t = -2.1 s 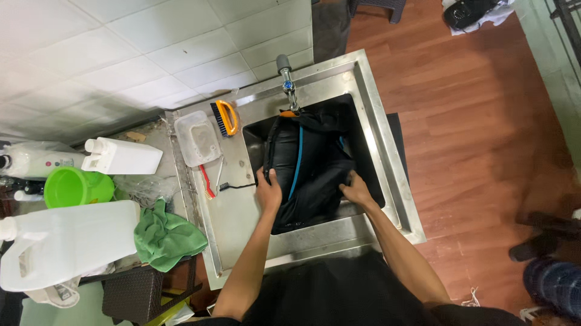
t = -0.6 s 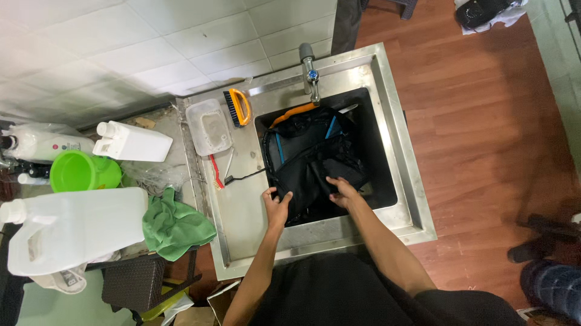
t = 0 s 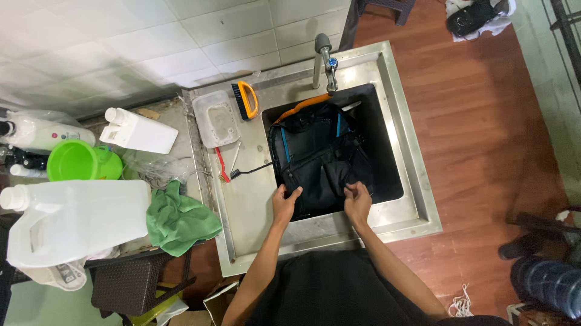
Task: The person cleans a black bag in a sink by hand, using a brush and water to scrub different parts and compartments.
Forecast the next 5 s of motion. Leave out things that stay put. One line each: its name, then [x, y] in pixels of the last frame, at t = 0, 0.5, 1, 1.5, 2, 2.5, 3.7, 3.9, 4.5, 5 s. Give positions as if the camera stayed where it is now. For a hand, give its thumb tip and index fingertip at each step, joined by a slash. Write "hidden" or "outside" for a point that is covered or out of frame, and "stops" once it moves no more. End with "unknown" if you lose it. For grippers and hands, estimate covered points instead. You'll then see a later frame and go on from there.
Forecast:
black backpack: [320, 161] [322, 162] [314, 161] [319, 157] [318, 146] [316, 148] [331, 156] [325, 155] [323, 154] [320, 158]
left hand: [301, 187]/[295, 188] [303, 189]/[289, 180] [310, 192]/[306, 189] [299, 113]/[294, 111] [321, 176]/[311, 153] [300, 173]/[283, 169] [281, 181]/[291, 181] [313, 178]/[314, 184] [326, 200]/[341, 176] [295, 172]/[276, 168]
right hand: [346, 188]/[348, 187] [327, 216]/[325, 210] [328, 202]/[327, 186] [347, 179]/[346, 164] [347, 148]/[349, 147] [353, 177]/[350, 172] [390, 187]/[394, 191] [385, 184]/[389, 185] [362, 154]/[353, 163] [340, 180]/[341, 180]

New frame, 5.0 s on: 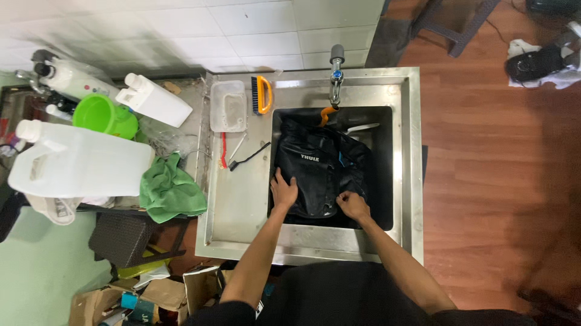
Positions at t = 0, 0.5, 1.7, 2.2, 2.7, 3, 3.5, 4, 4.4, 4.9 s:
black backpack: [322, 170] [331, 172] [341, 173] [338, 182] [337, 184] [336, 179] [335, 174] [329, 177] stops
thin black brush: [250, 158] [250, 158] [250, 158] [250, 158] [250, 158] [253, 156] [295, 156] [362, 171] [349, 166] [356, 169]
orange hose: [326, 114] [326, 114] [326, 114] [326, 114] [326, 114] [326, 114] [326, 114] [333, 123] [317, 129] [318, 140]
left hand: [294, 177]/[278, 169] [315, 169]/[306, 175] [363, 191]/[360, 184] [315, 186]/[305, 198] [316, 161]/[305, 168] [320, 183]/[309, 184] [311, 179]/[299, 170] [332, 141]/[333, 142] [314, 149]/[315, 152] [315, 152]/[316, 154]
right hand: [336, 198]/[339, 197] [349, 190]/[349, 197] [376, 175]/[396, 155] [371, 186]/[391, 169] [366, 199]/[374, 197] [269, 154]/[262, 149] [304, 160]/[302, 155] [364, 182]/[364, 172] [352, 177]/[351, 168] [359, 180]/[358, 170]

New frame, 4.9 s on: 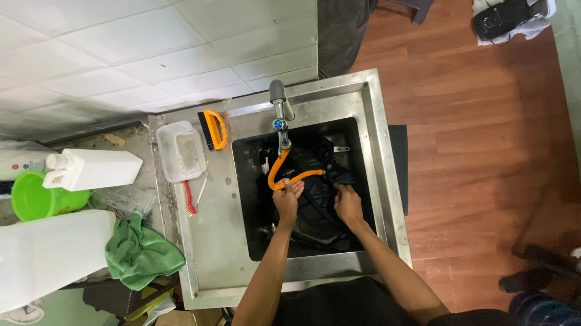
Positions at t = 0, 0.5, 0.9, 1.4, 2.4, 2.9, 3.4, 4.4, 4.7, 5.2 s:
black backpack: [310, 199] [310, 199] [310, 199] [319, 197] [308, 204] [314, 199] [302, 200] [297, 205] [302, 201] [301, 202]
thin black brush: [334, 181] [333, 180] [340, 176] [332, 193] [299, 114] [275, 178] [209, 147] [308, 239] [310, 248] [308, 248]
orange hose: [281, 183] [279, 183] [293, 151] stops
left hand: [286, 179]/[289, 179] [285, 178]/[288, 177] [305, 174]/[295, 168] [302, 192]/[287, 192] [296, 232]/[292, 225] [291, 227]/[287, 222] [289, 232]/[281, 228] [293, 255]/[268, 226] [305, 268]/[293, 232] [307, 273]/[298, 240]
right hand: [338, 195]/[336, 184] [338, 193]/[335, 183] [342, 185]/[339, 180] [345, 210]/[341, 198] [286, 126]/[299, 118] [266, 184]/[256, 170] [201, 149]/[195, 146] [294, 251]/[296, 248] [296, 260]/[298, 255] [299, 263]/[300, 262]

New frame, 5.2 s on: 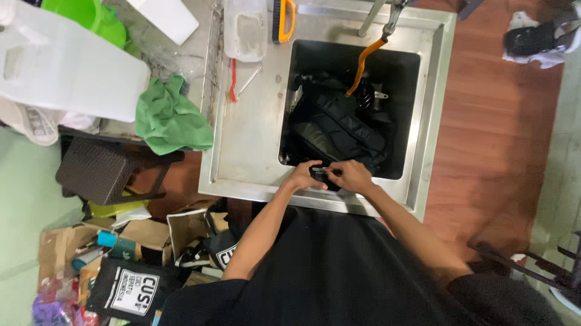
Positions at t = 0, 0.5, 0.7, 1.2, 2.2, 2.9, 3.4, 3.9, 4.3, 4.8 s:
thin black brush: [330, 172] [341, 174] [330, 173] [341, 173] [351, 171] [341, 175] [336, 177] [347, 169] [339, 169] [335, 174]
right hand: [330, 175]/[329, 175] [337, 179]/[336, 177] [326, 178]/[326, 176] [336, 179]/[337, 177] [348, 176]/[347, 174] [338, 176]/[338, 176] [331, 177]/[330, 175] [339, 172]/[338, 171] [334, 173]/[333, 172] [331, 171]/[328, 168]

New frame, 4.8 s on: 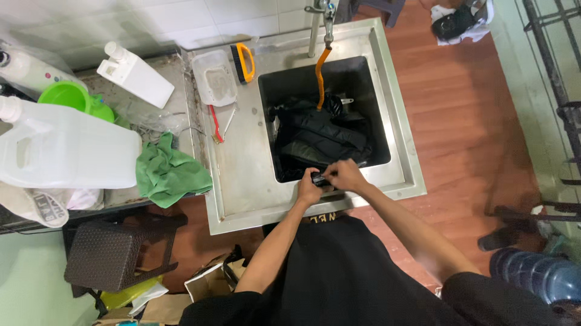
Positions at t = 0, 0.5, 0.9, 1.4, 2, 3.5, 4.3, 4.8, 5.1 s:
thin black brush: [333, 173] [338, 171] [338, 169] [338, 166] [337, 167] [347, 177] [363, 182] [345, 188] [344, 185]
right hand: [328, 171]/[325, 169] [333, 170]/[329, 169] [333, 174]/[330, 174] [330, 170]/[328, 170] [328, 174]/[326, 174] [334, 179]/[330, 176] [351, 178]/[349, 175] [337, 183]/[335, 179] [334, 183]/[332, 181]

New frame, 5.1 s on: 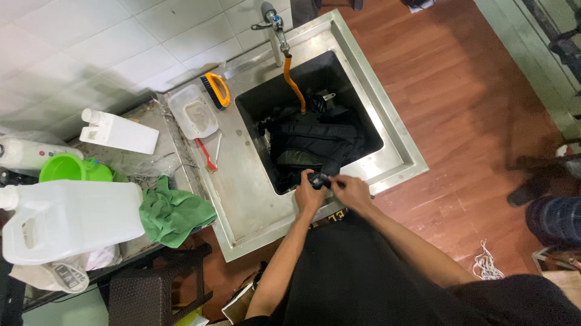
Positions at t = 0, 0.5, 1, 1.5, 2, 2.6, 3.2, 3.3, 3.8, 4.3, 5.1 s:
thin black brush: [341, 185] [340, 181] [338, 182] [339, 181] [305, 167] [232, 188] stops
orange hose: [291, 83] [291, 83] [291, 83] [291, 83] [291, 83] [291, 83] [291, 83] [291, 83] [319, 103] [323, 100] [327, 103]
left hand: [324, 188]/[312, 173] [324, 187]/[314, 174] [322, 187]/[312, 175] [322, 188]/[312, 176] [320, 189]/[311, 173] [312, 178]/[297, 169] [296, 140]/[285, 132] [304, 146]/[294, 135] [307, 154]/[298, 146] [299, 157]/[295, 144] [301, 166]/[292, 167]
right hand: [331, 185]/[329, 183] [328, 182]/[326, 181] [327, 183]/[325, 181] [327, 183]/[326, 182] [306, 174]/[296, 165] [246, 81]/[240, 65] [271, 112]/[273, 109] [275, 107]/[278, 104] [324, 132]/[326, 137] [313, 154]/[321, 156] [321, 156]/[326, 155]

